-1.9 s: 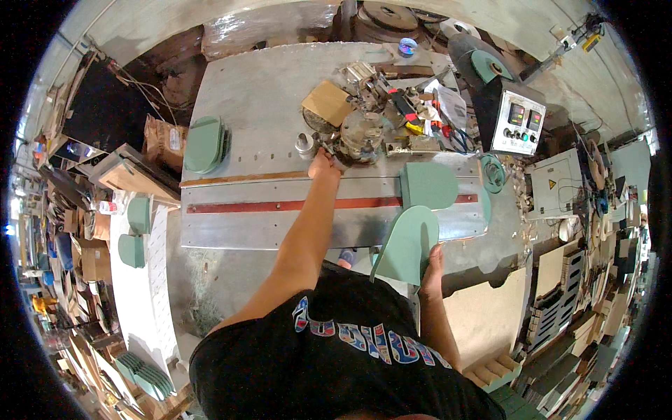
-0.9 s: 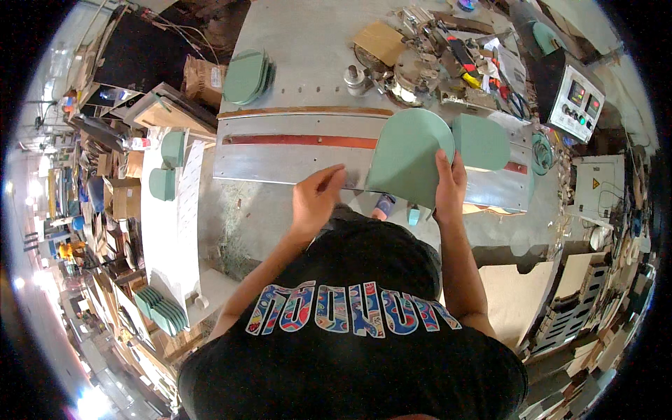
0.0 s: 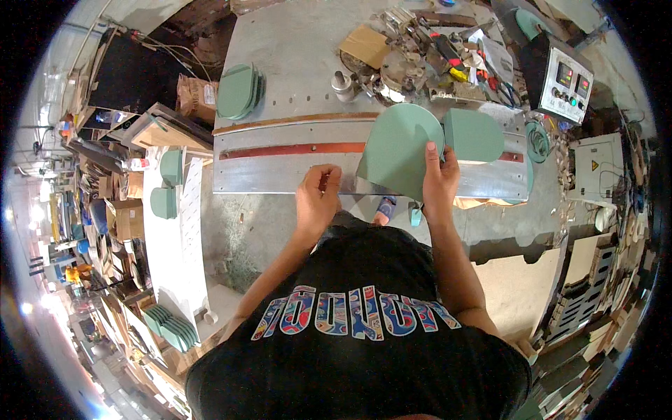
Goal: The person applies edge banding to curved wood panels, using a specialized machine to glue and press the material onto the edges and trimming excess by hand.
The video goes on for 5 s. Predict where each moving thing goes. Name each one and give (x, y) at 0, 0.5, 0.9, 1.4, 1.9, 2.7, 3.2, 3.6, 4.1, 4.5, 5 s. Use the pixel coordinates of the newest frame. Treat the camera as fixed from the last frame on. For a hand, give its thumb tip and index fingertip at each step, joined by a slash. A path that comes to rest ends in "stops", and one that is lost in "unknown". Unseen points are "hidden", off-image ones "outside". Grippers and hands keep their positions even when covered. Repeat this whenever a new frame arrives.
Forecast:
green arch-shaped wood panel: (400, 150) (395, 151) (408, 147) (472, 152) (489, 154) (316, 145) (217, 132) (234, 94) (240, 85) (239, 86) (229, 84)
left hand: (340, 175)/(335, 169) (351, 160)/(346, 161) (319, 188)/(316, 190) (313, 219)/(305, 204) (329, 216)/(326, 198) (292, 162)/(281, 150) (205, 145)/(232, 128) (215, 107)/(225, 112) (209, 92)/(229, 97) (212, 92)/(228, 97) (267, 130)/(268, 124)
right hand: (431, 143)/(428, 143) (422, 144)/(423, 143) (442, 143)/(439, 144) (450, 147)/(427, 136) (458, 145)/(434, 131) (339, 133)/(342, 128) (256, 131)/(262, 118) (257, 92)/(262, 84) (264, 87)/(271, 80) (263, 86)/(270, 79) (312, 145)/(315, 145)

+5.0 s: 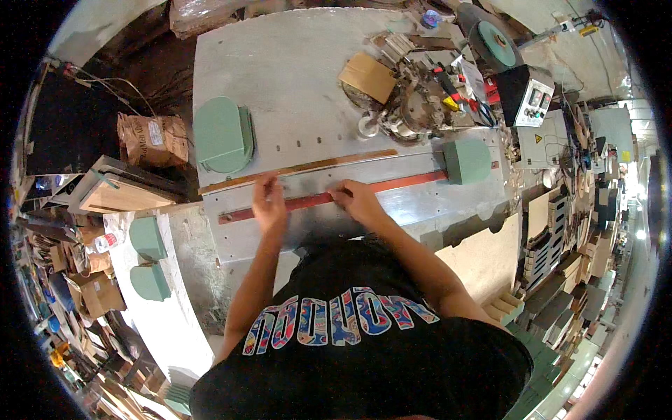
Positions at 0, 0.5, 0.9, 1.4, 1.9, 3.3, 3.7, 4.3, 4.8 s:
green arch-shaped wood panel: (472, 161) (472, 161) (474, 160) (466, 163) (409, 175) (389, 171) stops
left hand: (276, 182)/(273, 174) (392, 190)/(390, 183) (444, 176)/(433, 163) (451, 185)/(440, 165) (381, 190)/(370, 171) unknown
right hand: (332, 193)/(332, 190) (413, 222)/(417, 217) (476, 177)/(483, 172) (467, 165)/(475, 152) (420, 181)/(425, 163) (406, 180)/(421, 167) (401, 180)/(419, 165) (395, 188)/(412, 164) (390, 197)/(403, 166)

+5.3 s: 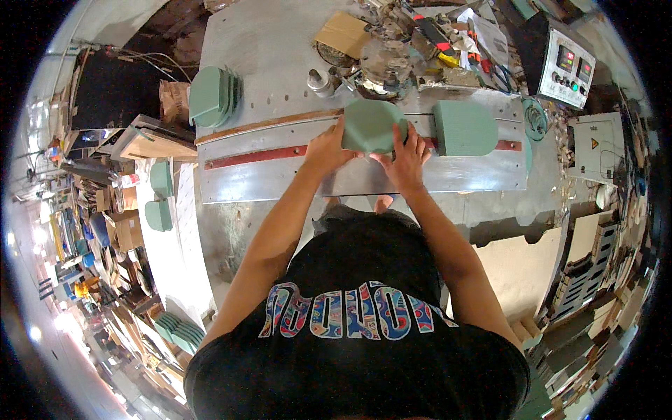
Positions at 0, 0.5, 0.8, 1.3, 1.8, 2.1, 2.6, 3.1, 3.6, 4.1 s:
green arch-shaped wood panel: (374, 127) (350, 122) (337, 126) (316, 127) (306, 123) (302, 114) (305, 98) (302, 85) (284, 71) (238, 94)
left hand: (362, 154)/(340, 115) (325, 124)/(315, 98) (310, 124)/(307, 105) (286, 139)/(292, 103) (278, 141)/(288, 97) (280, 139)/(282, 94) (296, 130)/(280, 90) (305, 115)/(275, 95) (276, 89)/(266, 89) (227, 113)/(233, 102)
right hand: (373, 156)/(396, 126) (358, 150)/(371, 116) (345, 155)/(357, 119) (329, 152)/(335, 118) (328, 140)/(347, 110) (330, 125)/(354, 102) (336, 124)/(355, 108) (277, 120)/(293, 87) (281, 52)/(308, 43) (244, 67)/(256, 54)

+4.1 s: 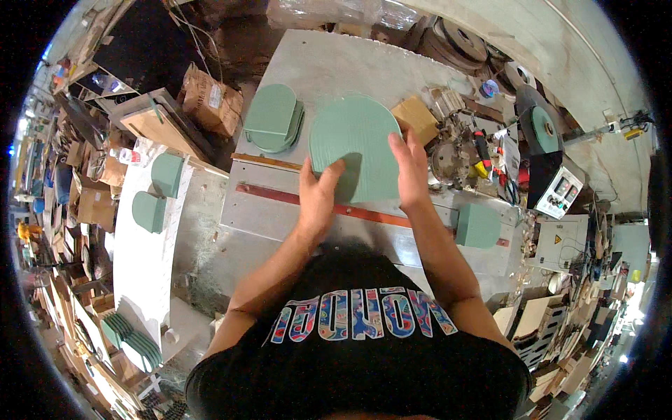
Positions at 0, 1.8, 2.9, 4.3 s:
green arch-shaped wood panel: (355, 149) (271, 176) (272, 118) (271, 119)
left hand: (338, 162)/(335, 150) (247, 157)/(244, 155) (262, 151)/(262, 149) (393, 224)/(392, 215)
right hand: (387, 135)/(384, 121) (296, 172)/(303, 159) (300, 128)/(306, 119) (441, 261)/(451, 250)

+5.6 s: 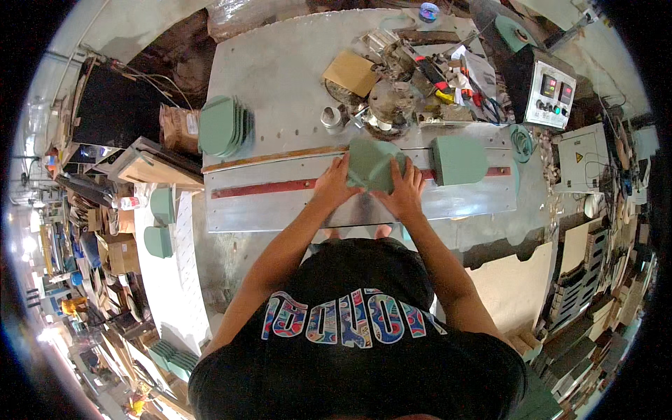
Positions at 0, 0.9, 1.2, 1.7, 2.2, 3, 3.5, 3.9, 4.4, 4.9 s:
green arch-shaped wood panel: (375, 165) (338, 159) (323, 158) (309, 150) (306, 141) (311, 119) (303, 101) (273, 110) (291, 141) (284, 184)
left hand: (363, 193)/(345, 150) (316, 161)/(316, 138) (299, 170)/(302, 140) (284, 171)/(294, 131) (287, 169)/(292, 122) (312, 151)/(288, 116) (316, 134)/(287, 118) (261, 125)/(263, 120) (277, 145)/(279, 137) (262, 144)/(267, 148)
right hand: (373, 194)/(393, 158) (340, 188)/(357, 150) (327, 189)/(346, 147) (322, 179)/(354, 142) (325, 168)/(358, 133) (326, 162)/(354, 146) (305, 102)/(333, 88) (294, 94)/(296, 93) (322, 122)/(325, 110) (299, 182)/(295, 145)

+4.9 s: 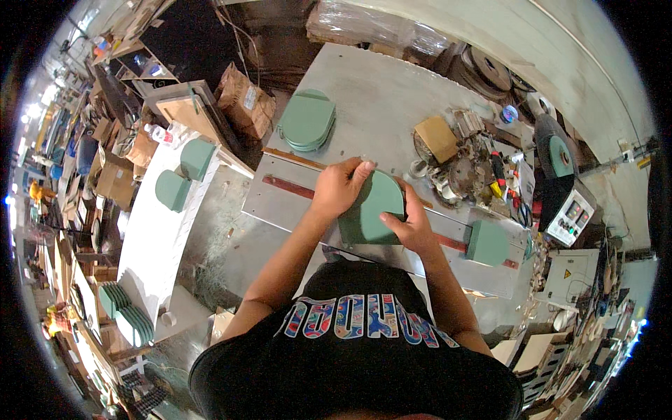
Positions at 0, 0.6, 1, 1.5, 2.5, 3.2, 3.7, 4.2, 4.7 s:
green arch-shaped wood panel: (373, 208) (350, 156) (296, 152) (306, 123) (302, 108) stops
green arch-shaped wood panel: (490, 243) (490, 243) (490, 243) (490, 243) (490, 243) (497, 242) (485, 244) (421, 219) (419, 217)
left hand: (369, 163)/(362, 168) (333, 179)/(321, 159) (282, 164)/(296, 140) (281, 128)/(286, 135) (265, 108)/(271, 116) (380, 230)/(385, 225) (394, 232)/(396, 227) (400, 236)/(395, 203) (398, 233)/(393, 198)
right hand: (384, 212)/(391, 178) (361, 156)/(379, 133) (306, 154)/(303, 147) (336, 134)/(336, 132) (332, 124)/(333, 123) (482, 272)/(493, 225) (481, 269)/(482, 225) (413, 242)/(426, 207) (411, 241)/(436, 217)

